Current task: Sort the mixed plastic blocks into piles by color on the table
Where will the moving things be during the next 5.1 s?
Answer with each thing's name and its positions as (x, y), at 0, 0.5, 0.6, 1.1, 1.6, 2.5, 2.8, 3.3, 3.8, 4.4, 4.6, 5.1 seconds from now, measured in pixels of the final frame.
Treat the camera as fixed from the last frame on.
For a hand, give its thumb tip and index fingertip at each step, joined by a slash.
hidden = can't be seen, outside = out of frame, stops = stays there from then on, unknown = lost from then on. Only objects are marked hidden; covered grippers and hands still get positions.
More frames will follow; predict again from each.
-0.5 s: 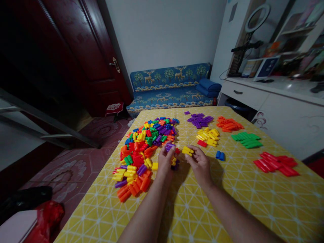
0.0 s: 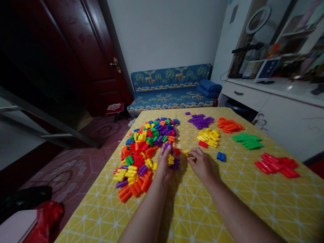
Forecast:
red plastic block: (203, 144) (203, 144) (203, 144) (201, 145) (200, 145) (231, 171) (252, 167) (257, 165) stops
yellow plastic block: (187, 153) (186, 144) (185, 145) (191, 139) stops
purple plastic block: hidden hidden (175, 163) (179, 161) (176, 159) (177, 160) (177, 161) (178, 160) (183, 156) (186, 157) (183, 158) (185, 152)
purple plastic block: (169, 147) (166, 147) (166, 147) hidden hidden hidden hidden hidden (168, 146) (160, 144) (162, 145) hidden
yellow plastic block: (173, 161) (170, 160) (170, 160) (172, 160) (169, 159) (169, 159) (169, 160) (170, 160) (172, 155) (164, 150) hidden hidden
right hand: (190, 157)/(186, 152) (187, 148)/(185, 140) (186, 150)/(182, 143) (192, 147)/(189, 140) (200, 148)/(198, 142) (228, 170)/(228, 167) (252, 166)/(252, 163) (223, 162)/(222, 155) (179, 160)/(181, 152) (184, 157)/(187, 153) (182, 157)/(185, 152) (184, 152)/(185, 149)

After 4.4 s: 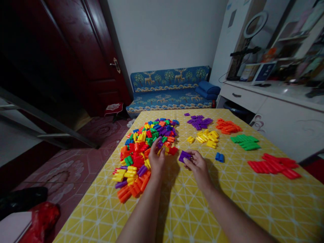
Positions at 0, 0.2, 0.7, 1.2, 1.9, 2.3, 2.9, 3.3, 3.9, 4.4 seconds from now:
blue plastic block: (220, 157) (220, 157) (220, 157) (220, 157) (220, 157) (220, 157) (220, 157) (220, 157) (213, 159) (188, 153)
red plastic block: (173, 151) (173, 151) (173, 151) (173, 151) (179, 155) (181, 157) (186, 150) (226, 148) (252, 162) (252, 162)
left hand: (166, 148)/(162, 139) (163, 151)/(163, 139) (176, 157)/(179, 151) (175, 156)/(178, 149) (176, 155)/(179, 154) (175, 156)/(178, 155) (171, 157)/(174, 150) (172, 154)/(175, 151) (173, 154)/(174, 152) (173, 152)/(173, 149)
right hand: (183, 158)/(186, 154) (182, 158)/(184, 153) (184, 153)/(184, 149) (192, 138)/(194, 133) (182, 162)/(177, 148) (181, 160)/(178, 154) (187, 150)/(185, 152) (226, 149)/(228, 151) (210, 161)/(209, 154) (192, 151)/(188, 150)

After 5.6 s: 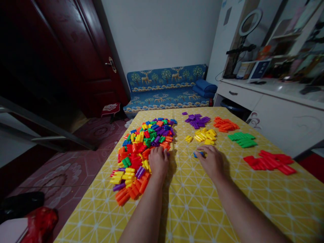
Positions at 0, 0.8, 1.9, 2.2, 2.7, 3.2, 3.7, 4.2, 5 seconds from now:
orange plastic block: hidden (182, 156) (194, 146) (194, 147) (205, 136) (215, 127) stops
purple plastic block: hidden hidden (172, 150) (174, 151) (175, 151) (179, 151) (184, 150) (188, 122) (188, 122)
left hand: (165, 150)/(165, 151) (182, 157)/(181, 156) (175, 150)/(175, 156) (175, 152)/(174, 149) (175, 152)/(175, 151) (178, 154)/(178, 158) (177, 154)/(175, 162) (173, 150)/(176, 150) (178, 156)/(179, 155)
right hand: (197, 151)/(197, 150) (183, 159)/(180, 152) (197, 147)/(198, 144) (196, 148)/(198, 144) unknown

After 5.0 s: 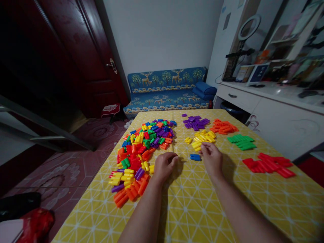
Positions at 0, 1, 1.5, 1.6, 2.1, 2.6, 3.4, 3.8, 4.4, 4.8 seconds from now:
blue plastic block: (195, 157) (195, 157) (195, 158) (196, 158) (195, 159) hidden hidden (185, 160) (187, 162) (183, 167)
yellow plastic block: hidden hidden hidden (164, 166) (164, 166) (168, 165) (174, 165) (185, 159) (200, 151) hidden
bunch of orange plastic blocks: (130, 193) (130, 193) (130, 193) (130, 193) (148, 181) (161, 177) hidden hidden hidden (161, 175)
left hand: (177, 157)/(178, 157) (171, 151)/(175, 153) (163, 149)/(166, 144) (157, 149)/(158, 145) (155, 179)/(142, 162) (166, 160)/(167, 148) (168, 163)/(172, 159) (165, 163)/(171, 159) (176, 163)/(179, 162) (155, 153)/(156, 151)
right hand: (200, 146)/(200, 145) (188, 153)/(187, 150) (192, 157)/(189, 154) (192, 157)/(188, 154) (190, 157)/(188, 155) (182, 165)/(178, 152) (178, 167)/(172, 160) (192, 154)/(192, 148) (187, 158)/(188, 164) (194, 155)/(191, 151)

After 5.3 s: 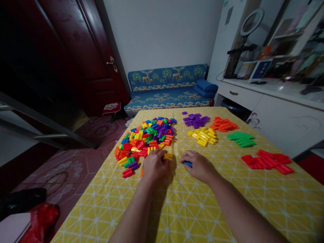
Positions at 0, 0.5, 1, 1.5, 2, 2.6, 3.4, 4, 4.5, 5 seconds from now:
blue plastic block: (187, 163) (199, 162) stops
yellow plastic block: (168, 157) (174, 161) (180, 155) hidden hidden hidden hidden hidden hidden hidden
yellow plastic block: hidden hidden (152, 151) (155, 150) (180, 155) (212, 144) (214, 147) stops
red plastic block: hidden hidden hidden hidden hidden hidden hidden (159, 146) (157, 145) (152, 143)
left hand: (167, 160)/(168, 152) (168, 160)/(174, 159) (167, 157)/(172, 156) (155, 153)/(155, 145) (173, 157)/(177, 153) (157, 152)/(156, 143) (157, 156)/(158, 148) (163, 150)/(161, 142) (159, 147)/(156, 140) (153, 144)/(150, 142)
right hand: (186, 164)/(181, 164) (178, 166)/(171, 156) (185, 155)/(180, 151) (194, 148)/(193, 139) (179, 156)/(178, 153) (208, 143)/(210, 137) (190, 151)/(185, 150) (185, 154)/(180, 151) (180, 164)/(173, 146) (175, 159)/(172, 158)

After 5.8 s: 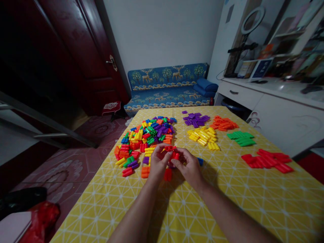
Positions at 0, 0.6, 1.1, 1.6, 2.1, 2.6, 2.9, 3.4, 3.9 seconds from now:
red plastic block: (171, 148) (191, 145) (198, 144) (258, 150) hidden hidden hidden hidden hidden
red plastic block: (175, 157) (182, 159) (175, 158) (176, 158) (180, 158) (239, 161) (242, 163) stops
left hand: (173, 151)/(168, 148) (184, 158)/(182, 157) (176, 158)/(176, 156) (176, 157)/(177, 156) (179, 159)/(182, 157) (180, 160)/(183, 160) (175, 157)/(179, 155) (167, 158)/(169, 148) (162, 156)/(165, 147)
right hand: (172, 159)/(173, 151) (193, 144)/(193, 142) (203, 143)/(203, 141) (253, 147)/(252, 149) (181, 162)/(178, 153) (241, 158)/(239, 155) (207, 156)/(202, 152) (175, 158)/(167, 147) (173, 157)/(166, 150)

